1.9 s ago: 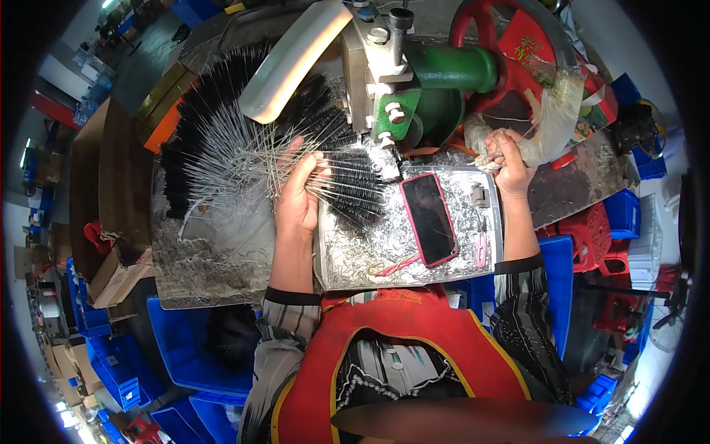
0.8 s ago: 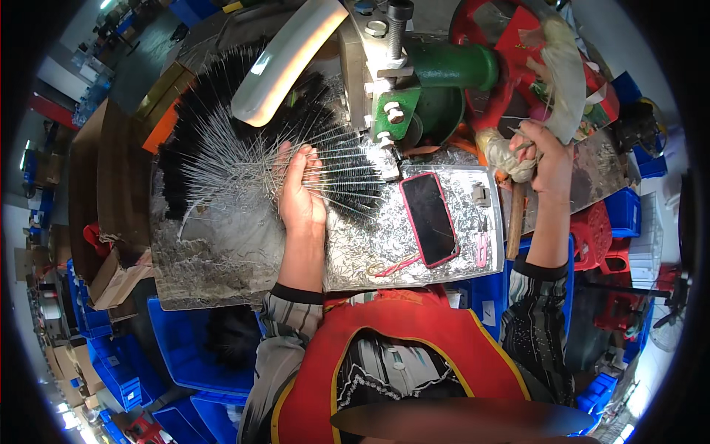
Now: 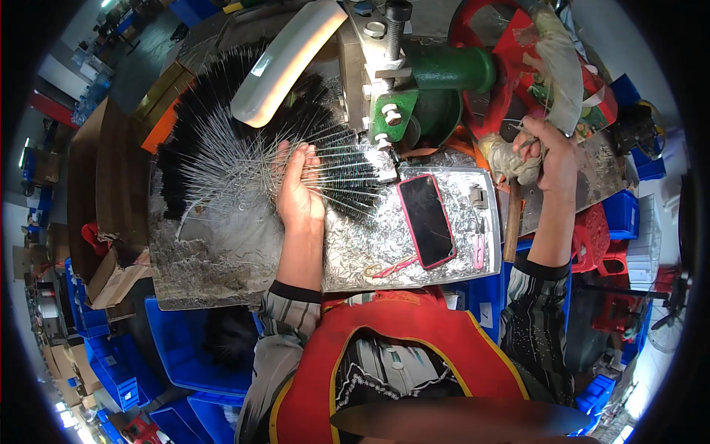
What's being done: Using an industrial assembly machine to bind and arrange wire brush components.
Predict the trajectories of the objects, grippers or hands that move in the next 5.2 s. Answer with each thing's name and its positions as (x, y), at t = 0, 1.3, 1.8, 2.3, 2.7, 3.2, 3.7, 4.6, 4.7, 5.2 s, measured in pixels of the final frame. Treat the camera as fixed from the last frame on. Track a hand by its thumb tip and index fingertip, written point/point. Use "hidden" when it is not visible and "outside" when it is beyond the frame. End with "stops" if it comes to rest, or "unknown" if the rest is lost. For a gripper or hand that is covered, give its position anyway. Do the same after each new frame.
left hand: (299, 153)/(286, 144) (300, 142)/(283, 136) (289, 149)/(278, 143) (287, 148)/(278, 141) (299, 150)/(300, 145) (307, 155)/(302, 150) (302, 156)/(297, 151) stops
right hand: (530, 120)/(526, 128) (516, 130)/(516, 132) (527, 124)/(523, 135) (527, 122)/(526, 132) (503, 138)/(495, 136) (519, 129)/(516, 130) (523, 128)/(519, 130) (508, 137)/(506, 134) (512, 134)/(509, 133) (522, 128)/(518, 130)

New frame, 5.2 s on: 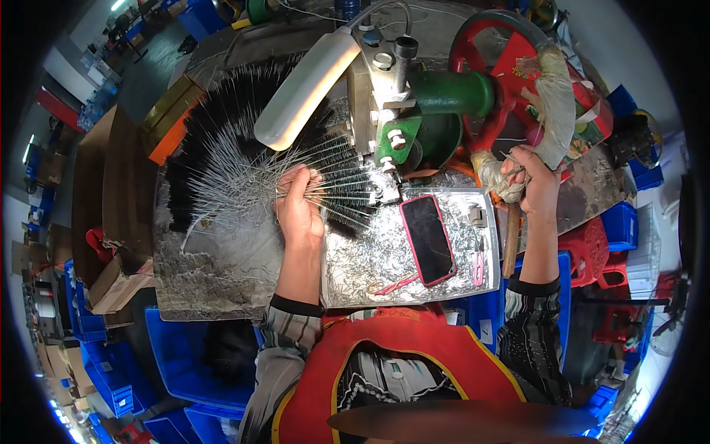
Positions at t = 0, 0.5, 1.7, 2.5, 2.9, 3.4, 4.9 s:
left hand: (306, 171)/(301, 167) (308, 169)/(303, 165) (306, 168)/(302, 163) (309, 165)/(303, 161) (321, 180)/(312, 169) (315, 176)/(307, 171) (309, 178)/(300, 169)
right hand: (519, 148)/(515, 150) (525, 140)/(528, 160) (526, 142)/(521, 150) (498, 158)/(494, 159) (500, 159)/(494, 158) (509, 155)/(507, 154) (521, 149)/(516, 150)

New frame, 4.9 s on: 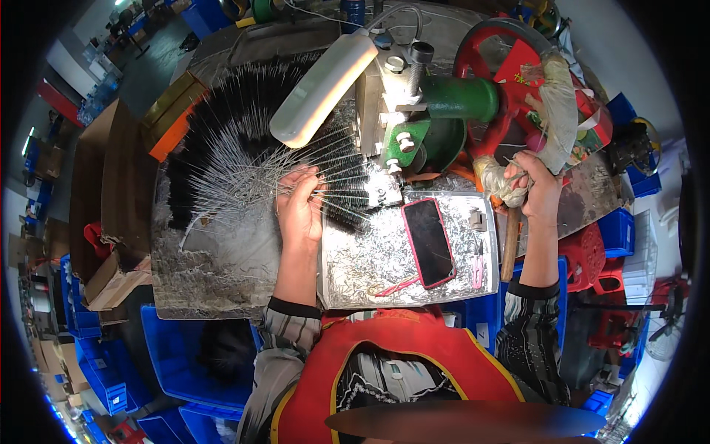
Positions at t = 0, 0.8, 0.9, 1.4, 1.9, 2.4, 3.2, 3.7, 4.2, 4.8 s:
left hand: (312, 178)/(304, 169) (312, 177)/(304, 168) (318, 175)/(309, 166) (317, 174)/(309, 169) (315, 176)/(306, 169) (315, 174)/(306, 167) (326, 178)/(319, 164) (329, 179)/(320, 160) (326, 182)/(316, 162) (326, 175)/(315, 158)
right hand: (523, 155)/(518, 155) (515, 157)/(513, 156) (504, 163)/(502, 161) (511, 161)/(507, 158) (529, 149)/(525, 163) (527, 149)/(523, 156) (500, 163)/(495, 161) (528, 151)/(526, 152) (523, 155)/(519, 156) (507, 163)/(503, 162)

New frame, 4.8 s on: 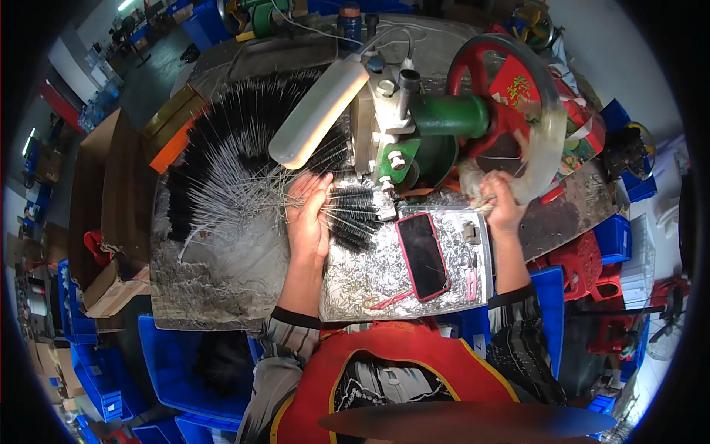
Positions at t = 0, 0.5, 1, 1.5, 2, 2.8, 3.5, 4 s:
left hand: (321, 192)/(311, 175) (330, 197)/(324, 188) (314, 193)/(309, 186) (316, 191)/(309, 186) (317, 188)/(312, 184) (318, 188)/(315, 184) (314, 193)/(311, 185) (310, 193)/(306, 186)
right hand: (499, 176)/(494, 176) (492, 177)/(486, 175) (517, 163)/(512, 167) (513, 169)/(509, 170) (512, 169)/(507, 170) (491, 178)/(484, 179) (502, 176)/(500, 173) (517, 161)/(516, 166)

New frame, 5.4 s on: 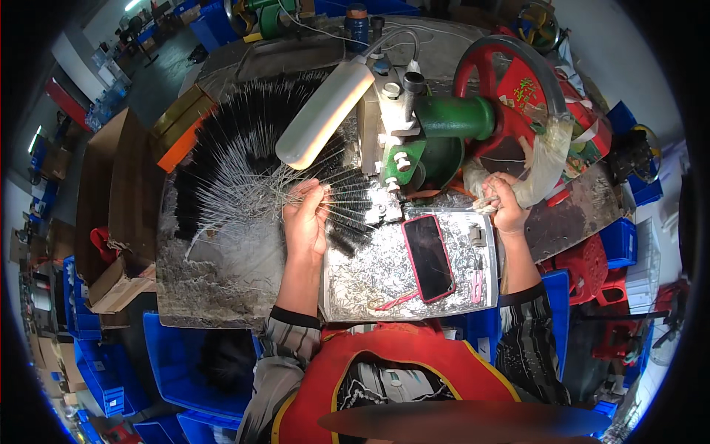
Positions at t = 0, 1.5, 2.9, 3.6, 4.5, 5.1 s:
right hand: (500, 180)/(499, 177) (501, 179)/(501, 176) (522, 166)/(519, 170) (519, 172)/(512, 176) (521, 168)/(518, 168) (517, 172)/(512, 176)

